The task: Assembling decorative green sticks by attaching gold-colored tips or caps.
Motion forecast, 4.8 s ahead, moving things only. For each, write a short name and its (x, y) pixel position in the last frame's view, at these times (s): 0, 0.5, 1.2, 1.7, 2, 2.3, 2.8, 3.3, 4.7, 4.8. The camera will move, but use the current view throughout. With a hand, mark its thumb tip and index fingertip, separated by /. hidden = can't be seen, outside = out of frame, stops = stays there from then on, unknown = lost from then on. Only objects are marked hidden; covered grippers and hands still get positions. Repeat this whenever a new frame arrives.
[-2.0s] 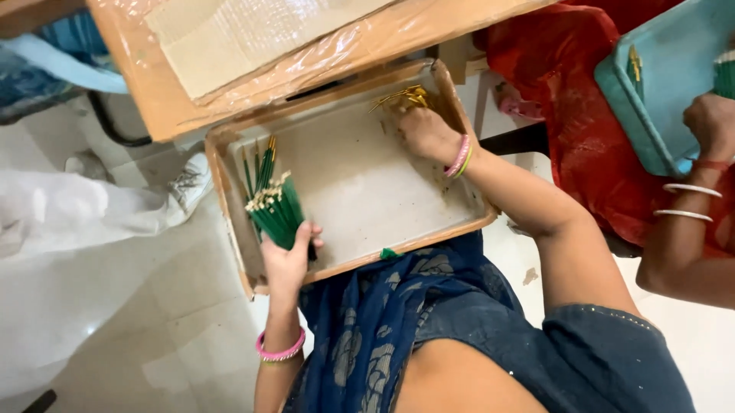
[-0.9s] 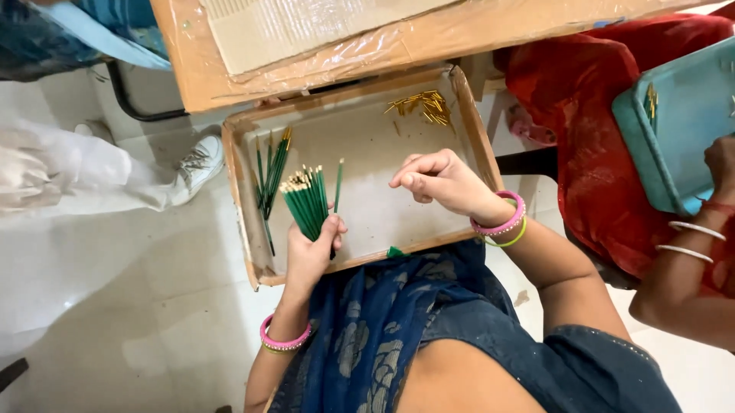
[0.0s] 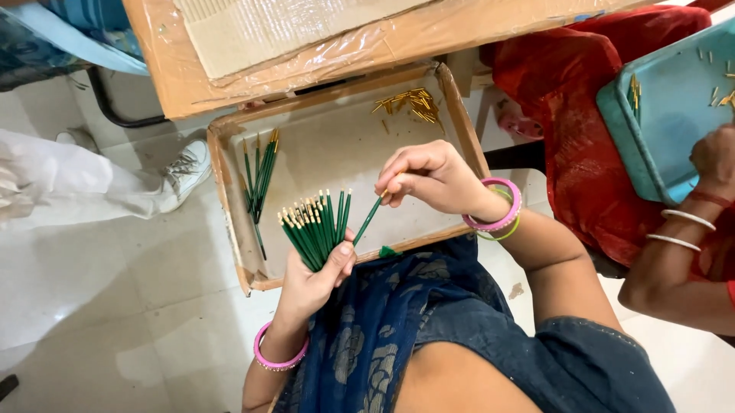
bundle of green sticks: (312, 232) (332, 210) (283, 207) (317, 227) (335, 224) (251, 206) (284, 200) (277, 208) (251, 221) (267, 224)
green stick: (369, 219) (343, 184) hidden hidden hidden hidden hidden hidden hidden hidden
gold cap: (385, 190) (348, 165) hidden hidden hidden hidden hidden hidden hidden hidden
green stick: hidden hidden (310, 192) (363, 218) (352, 196) (283, 204) hidden hidden hidden hidden
gold cap: hidden hidden hidden (378, 194) (323, 184) (288, 178) hidden hidden hidden hidden
left hand: (347, 243)/(353, 238) (330, 232)/(324, 204) (306, 215)/(312, 220) (347, 233)/(354, 231) (350, 227)/(347, 227) (274, 213)/(268, 205) (304, 213)/(305, 211) (309, 216)/(315, 210) (281, 221)/(288, 225) (292, 226)/(295, 227)
right hand: (392, 184)/(384, 187) (352, 206)/(350, 199) (395, 142)/(386, 136) (385, 186)/(376, 188) (362, 192)/(359, 196) (345, 153)/(329, 144) (361, 164)/(363, 159) (361, 166)/(351, 165) (399, 123)/(400, 119) (398, 124)/(399, 122)

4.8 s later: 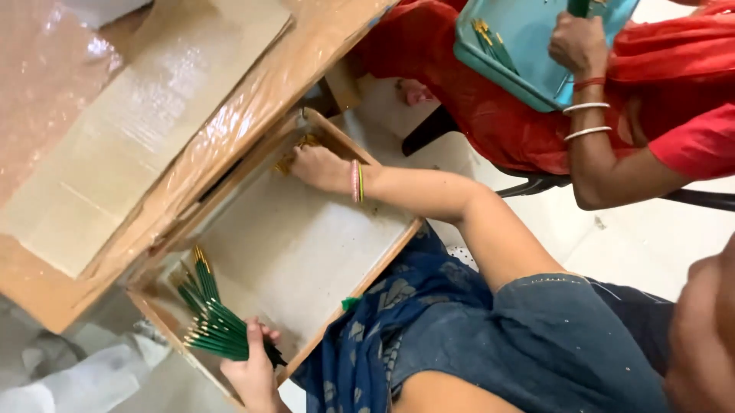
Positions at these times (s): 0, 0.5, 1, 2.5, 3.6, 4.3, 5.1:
bundle of green sticks: (224, 334) (228, 330) (223, 330) (223, 324) (219, 329) (224, 326) (205, 316)
left hand: (248, 322)/(254, 320) (254, 323)/(259, 320) (252, 322)/(257, 321) (253, 320)/(257, 320) (247, 323)/(250, 324) (253, 319)/(255, 320) (234, 309)/(242, 308)
right hand: (305, 165)/(305, 162) (306, 165)/(295, 159) (306, 166)/(288, 159) (307, 166)/(296, 159) (300, 164)/(290, 160) (334, 247)/(325, 246) (312, 150)/(297, 144)

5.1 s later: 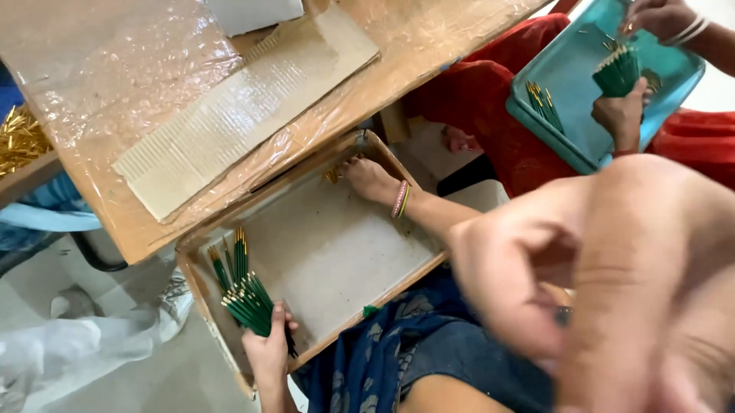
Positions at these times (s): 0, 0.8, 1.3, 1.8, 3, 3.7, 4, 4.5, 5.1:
bundle of green sticks: (252, 306) (256, 303) hidden hidden (334, 319) (279, 314) (292, 309) (296, 310) (309, 322)
green stick: hidden hidden hidden hidden hidden hidden (303, 286) (325, 279) (346, 301)
gold cap: hidden hidden hidden hidden hidden hidden hidden (365, 221) (360, 263)
right hand: (376, 177)/(363, 169) (364, 181)/(359, 175) (345, 176)/(338, 161) (343, 179)/(343, 178) (346, 273)/(349, 276) (374, 187)/(367, 184) (369, 175)/(364, 172) (369, 228)/(361, 225) (361, 265)/(357, 268)

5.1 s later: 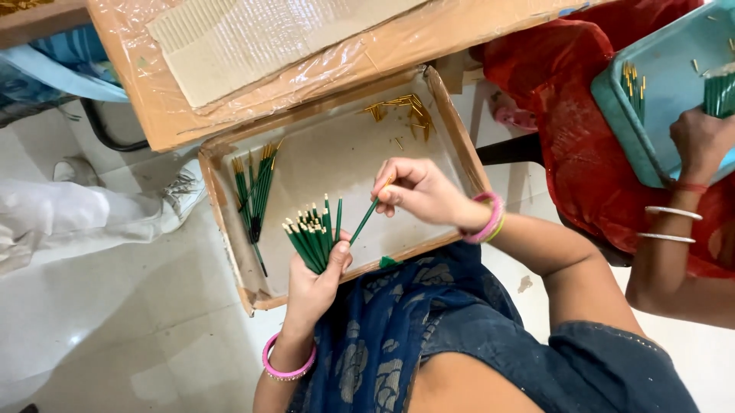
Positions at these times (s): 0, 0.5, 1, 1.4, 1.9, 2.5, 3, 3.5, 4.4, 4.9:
bundle of green sticks: (312, 240) (224, 247) (288, 223) (309, 244) (332, 221) (284, 223) (307, 237) (311, 239) (305, 230) (310, 233)
green stick: (364, 221) (327, 195) (288, 167) stops
gold cap: (385, 189) (341, 163) (302, 139) stops
green stick: hidden hidden (316, 199) (357, 222) (342, 188) hidden hidden hidden hidden hidden
gold cap: hidden hidden hidden (376, 188) (352, 169) hidden hidden hidden hidden hidden
green stick: hidden hidden hidden hidden hidden (310, 198) (357, 216) (363, 216) (362, 209) (359, 212)
left hand: (345, 245)/(348, 241) (260, 242)/(266, 240) (315, 227)/(320, 234) (340, 244)/(345, 239) (328, 235)/(322, 212) (305, 232)/(305, 230) (336, 243)/(341, 240) stops
right hand: (383, 193)/(378, 196) (416, 132)/(412, 128) (402, 136)/(403, 126) (384, 180)/(372, 184) (358, 196)/(355, 197) (410, 153)/(396, 141) (389, 170)/(377, 173) (388, 171)/(387, 177) (392, 164)/(387, 170) (377, 181)/(376, 185)

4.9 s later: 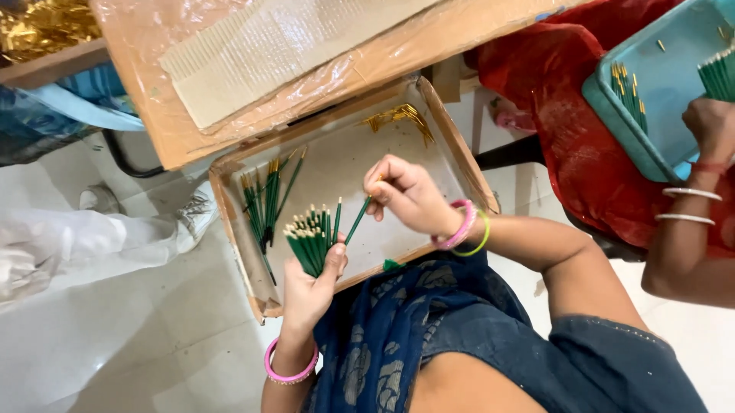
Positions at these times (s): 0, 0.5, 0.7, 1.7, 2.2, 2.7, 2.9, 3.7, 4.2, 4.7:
bundle of green sticks: (311, 242) (230, 254) (271, 245) (293, 244) (294, 223) (295, 203) (287, 198) (284, 260) (292, 262) (224, 255)
gold cap: hidden hidden hidden hidden hidden hidden hidden (368, 198) (358, 221) hidden
left hand: (340, 248)/(344, 244) (262, 247)/(272, 248) (294, 251)/(295, 244) (332, 253)/(334, 248) unknown
right hand: (372, 189)/(372, 193) (402, 125)/(398, 119) (407, 118)/(407, 112) (382, 202)/(377, 205) (367, 162)/(367, 160) (435, 141)/(433, 138) (435, 139)/(427, 122) (378, 190)/(370, 186) (358, 222)/(355, 223) (394, 126)/(392, 123)

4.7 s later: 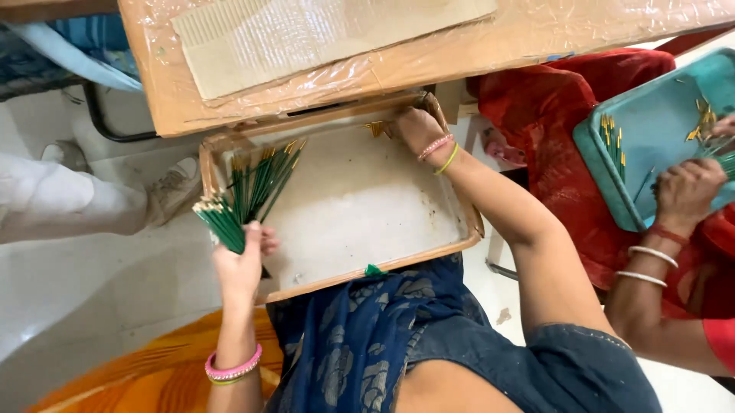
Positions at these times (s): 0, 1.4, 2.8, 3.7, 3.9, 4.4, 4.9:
bundle of green sticks: (225, 225) (313, 229) (270, 219) (320, 234) (332, 225) (248, 222) (267, 229)
left hand: (259, 227)/(266, 226) (343, 243)/(347, 237) (286, 227)/(289, 224) (340, 258)/(343, 246) (353, 253)/(354, 239) (267, 229)/(263, 226) (288, 237)/(295, 232)
right hand: (404, 126)/(401, 123) (377, 199)/(367, 200) (391, 157)/(384, 144) (393, 178)/(392, 183) (389, 182)/(392, 191) (387, 151)/(378, 138) (385, 165)/(384, 163)

